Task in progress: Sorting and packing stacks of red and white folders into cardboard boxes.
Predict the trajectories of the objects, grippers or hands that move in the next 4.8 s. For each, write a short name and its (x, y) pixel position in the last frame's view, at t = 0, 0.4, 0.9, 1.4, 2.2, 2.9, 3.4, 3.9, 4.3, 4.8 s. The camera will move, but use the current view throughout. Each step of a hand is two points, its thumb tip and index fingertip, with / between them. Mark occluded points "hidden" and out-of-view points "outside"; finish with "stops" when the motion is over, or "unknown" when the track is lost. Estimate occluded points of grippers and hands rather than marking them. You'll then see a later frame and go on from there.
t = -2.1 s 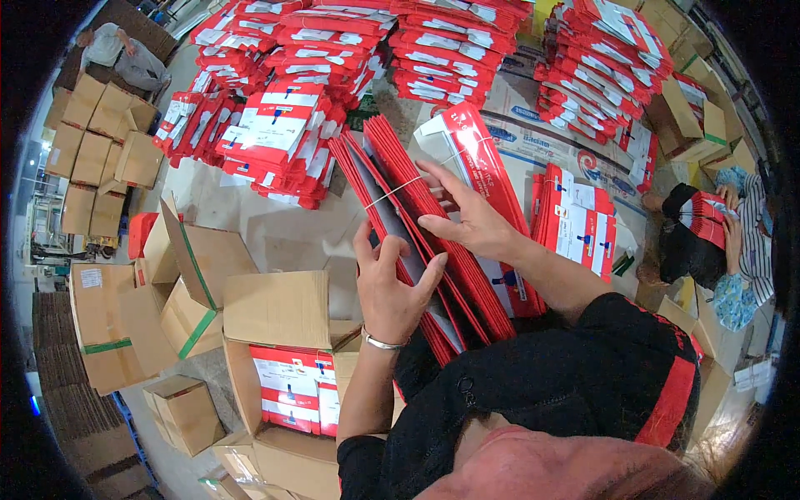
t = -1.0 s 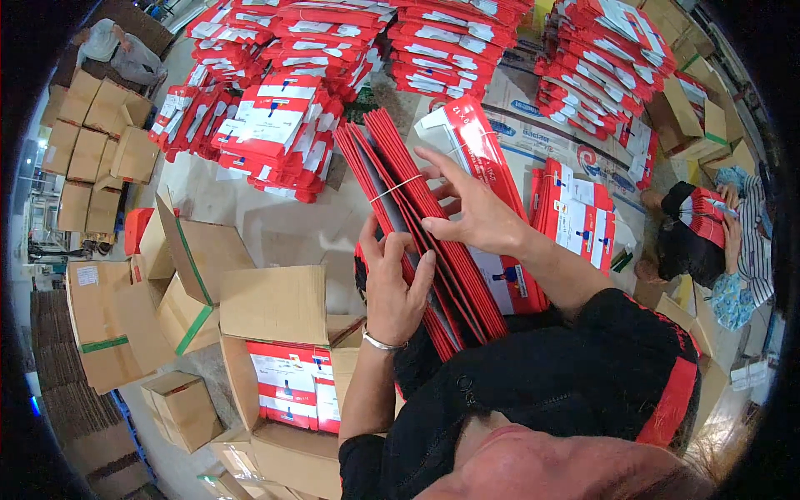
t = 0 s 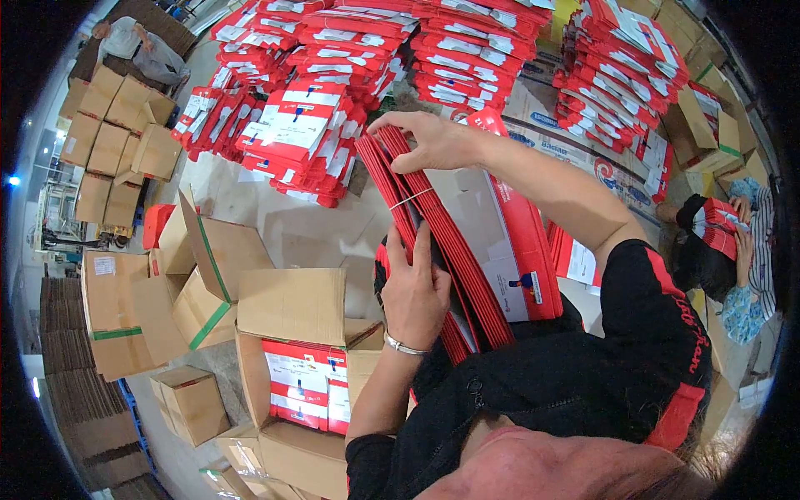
banded bundle of red and white folders: (435, 244) (438, 241) (441, 239) (446, 240) (424, 244) (424, 248) (418, 250) (415, 252) (420, 249) (408, 251)
left hand: (434, 270)/(421, 223) (431, 271)/(420, 212) (435, 271)/(423, 209) (434, 262)/(424, 203) (440, 261)/(404, 219) (412, 273)/(400, 229) (432, 272)/(409, 259) (447, 270)/(417, 256) (414, 279)/(411, 254) (438, 275)/(419, 254)
right hand: (393, 170)/(369, 134) (398, 166)/(373, 139) (395, 170)/(372, 141) (397, 168)/(376, 138) (440, 236)/(420, 170) (434, 234)/(420, 177) (427, 241)/(412, 184) (422, 249)/(410, 179) (434, 237)/(421, 173) (418, 255)/(404, 194)

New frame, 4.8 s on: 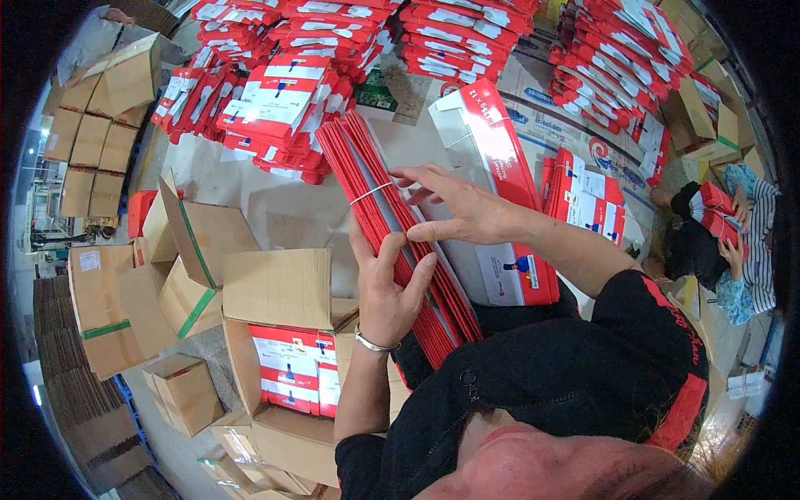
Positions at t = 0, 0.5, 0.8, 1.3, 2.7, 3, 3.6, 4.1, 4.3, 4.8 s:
banded bundle of red and white folders: (398, 232) (402, 232) (396, 235) (394, 238) (345, 265) stops
banded bundle of red and white folders: (502, 186) (502, 186) (502, 186) (502, 186) (442, 229) stops
left hand: (430, 258)/(409, 236) (408, 262)/(404, 243) (435, 268)/(416, 253) (405, 270)/(389, 253) (409, 228)/(395, 223) (414, 240)/(394, 230) (406, 240)/(384, 224) (416, 241)/(393, 227) (431, 243)/(402, 239) (433, 245)/(407, 230)
right hand: (409, 237)/(393, 171) (423, 226)/(408, 160) (409, 242)/(396, 166) (430, 221)/(414, 162) (418, 207)/(420, 140) (420, 205)/(422, 138) (420, 207)/(421, 143) (418, 206)/(422, 143) (414, 209)/(419, 147) (412, 210)/(415, 142)

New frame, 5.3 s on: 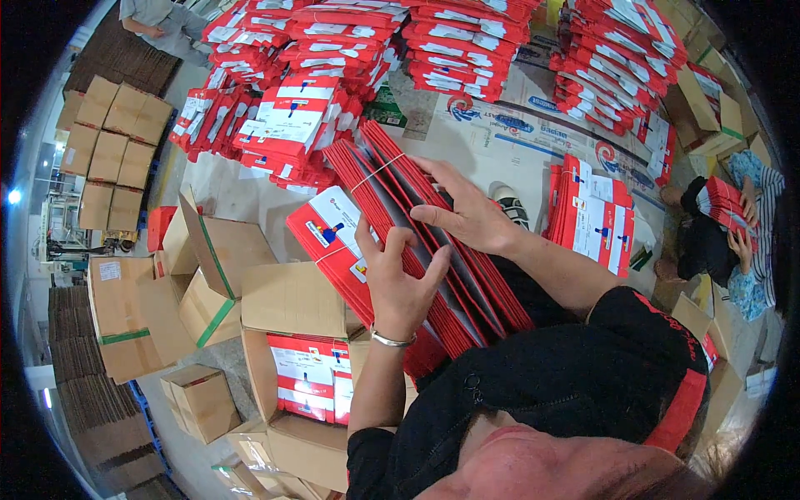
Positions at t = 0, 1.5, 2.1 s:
left hand: (441, 253)/(411, 246) (449, 262)/(411, 248) (431, 269)/(407, 257)

